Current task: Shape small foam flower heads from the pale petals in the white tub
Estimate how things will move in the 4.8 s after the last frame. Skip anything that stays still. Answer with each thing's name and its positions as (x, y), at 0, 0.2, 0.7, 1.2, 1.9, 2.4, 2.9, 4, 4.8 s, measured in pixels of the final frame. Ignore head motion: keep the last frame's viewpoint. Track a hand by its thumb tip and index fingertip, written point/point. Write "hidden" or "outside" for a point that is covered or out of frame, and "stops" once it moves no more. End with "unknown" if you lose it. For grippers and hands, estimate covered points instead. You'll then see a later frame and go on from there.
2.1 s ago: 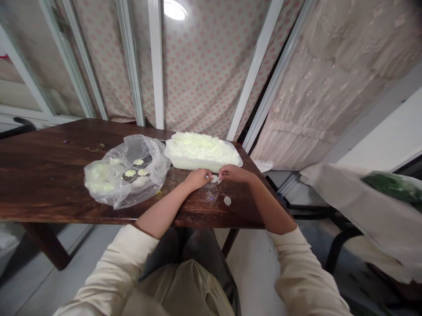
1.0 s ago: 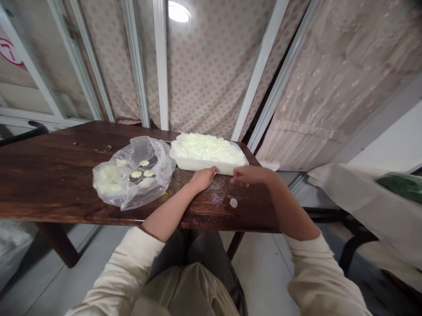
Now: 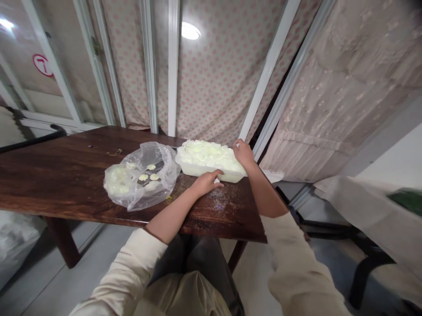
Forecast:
small stack of white petals: (217, 180) (211, 172) (215, 168) (218, 171) (215, 170) (216, 169) (218, 169) (216, 168) (218, 165)
left hand: (223, 186)/(223, 175) (219, 175)/(215, 162) (216, 177)/(215, 162) (221, 170)/(219, 170) (220, 169)/(214, 173) (219, 171)/(216, 171) (219, 168)/(217, 169) stops
right hand: (234, 146)/(234, 146) (224, 158)/(223, 164) (212, 172)/(214, 173) (219, 166)/(218, 170) (226, 162)/(225, 167) (214, 171)/(216, 171) (220, 166)/(219, 170) (226, 162)/(225, 167) (219, 166)/(220, 168)

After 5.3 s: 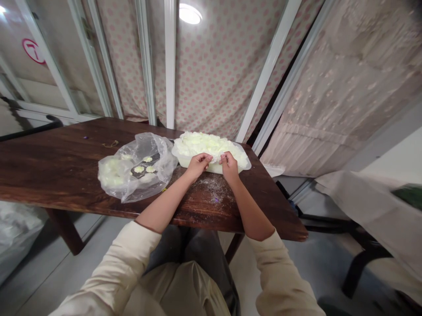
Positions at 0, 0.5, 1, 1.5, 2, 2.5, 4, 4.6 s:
small stack of white petals: (216, 159) (215, 160) (238, 158) hidden hidden hidden hidden hidden
left hand: (213, 156)/(211, 161) (214, 157)/(213, 160) (213, 156)/(216, 156) (161, 146)/(163, 144) unknown
right hand: (222, 155)/(221, 161) (216, 159)/(216, 163) (231, 152)/(230, 153) (257, 154)/(256, 148) unknown

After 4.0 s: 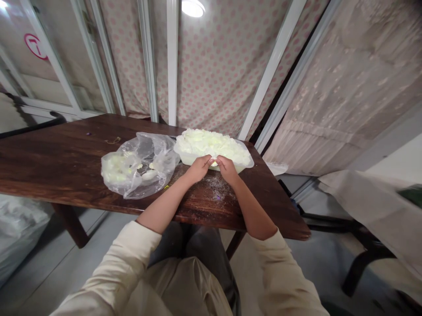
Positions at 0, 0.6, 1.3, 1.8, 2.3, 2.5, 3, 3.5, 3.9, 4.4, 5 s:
left hand: (214, 160)/(209, 167) (219, 159)/(214, 166) (215, 159)/(212, 162) (214, 158)/(213, 158) (215, 161)/(215, 159) (214, 161)/(214, 157) (216, 161)/(213, 161) (210, 161)/(209, 158) (211, 160)/(212, 157) (212, 160)/(212, 156) (214, 164)/(214, 163)
right hand: (216, 159)/(218, 166) (221, 156)/(220, 165) (220, 157)/(221, 165) (218, 157)/(217, 165) (217, 158)/(217, 165) (219, 157)/(218, 164) (231, 151)/(232, 156) (216, 164)/(210, 157) (214, 162)/(215, 167) (219, 157)/(220, 164) (232, 152)/(233, 151)

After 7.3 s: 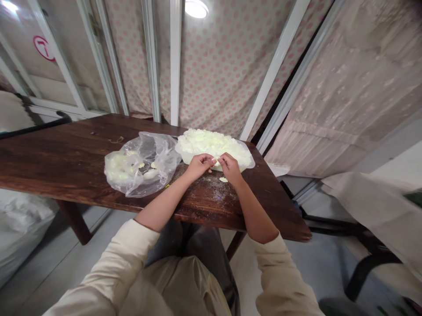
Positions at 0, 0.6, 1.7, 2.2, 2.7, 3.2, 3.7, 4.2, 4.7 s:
right hand: (219, 159)/(219, 164) (218, 159)/(219, 164) (216, 161)/(216, 163) (216, 159)/(216, 167) (218, 157)/(218, 165) (231, 154)/(234, 151) (215, 159)/(216, 163) (227, 155)/(230, 148) (215, 159)/(215, 163)

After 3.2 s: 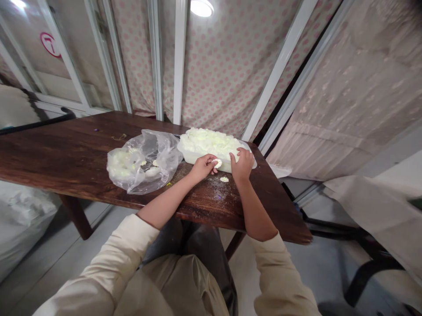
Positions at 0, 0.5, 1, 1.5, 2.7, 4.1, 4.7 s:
right hand: (232, 153)/(235, 151) (217, 158)/(218, 162) (229, 155)/(232, 148) (217, 159)/(217, 163) (216, 161)/(216, 164) (219, 159)/(219, 162) (231, 157)/(233, 150)

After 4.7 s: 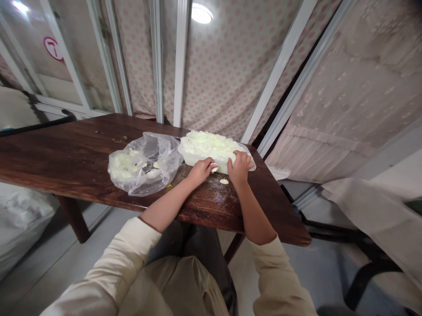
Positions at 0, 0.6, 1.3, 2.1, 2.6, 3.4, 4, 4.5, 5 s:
stack of pale yellow petals: (214, 169) (214, 167) (216, 168) (215, 169) (216, 168) (216, 176) (216, 182) stops
thin translucent petal: hidden hidden (231, 183) (231, 183) (231, 183) (227, 184) (249, 161) (247, 161) hidden
left hand: (216, 165)/(215, 168) (216, 163)/(213, 167) (217, 165)/(215, 169) (217, 165)/(214, 170) (216, 165)/(214, 170) (216, 175)/(217, 173) (218, 183)/(218, 184) stops
right hand: (231, 159)/(233, 152) (214, 165)/(214, 166) (231, 157)/(231, 160) (241, 158)/(243, 153) (223, 172)/(224, 178) (224, 182)/(226, 185) (249, 160)/(250, 160) (247, 160)/(247, 163) (242, 160)/(242, 167)

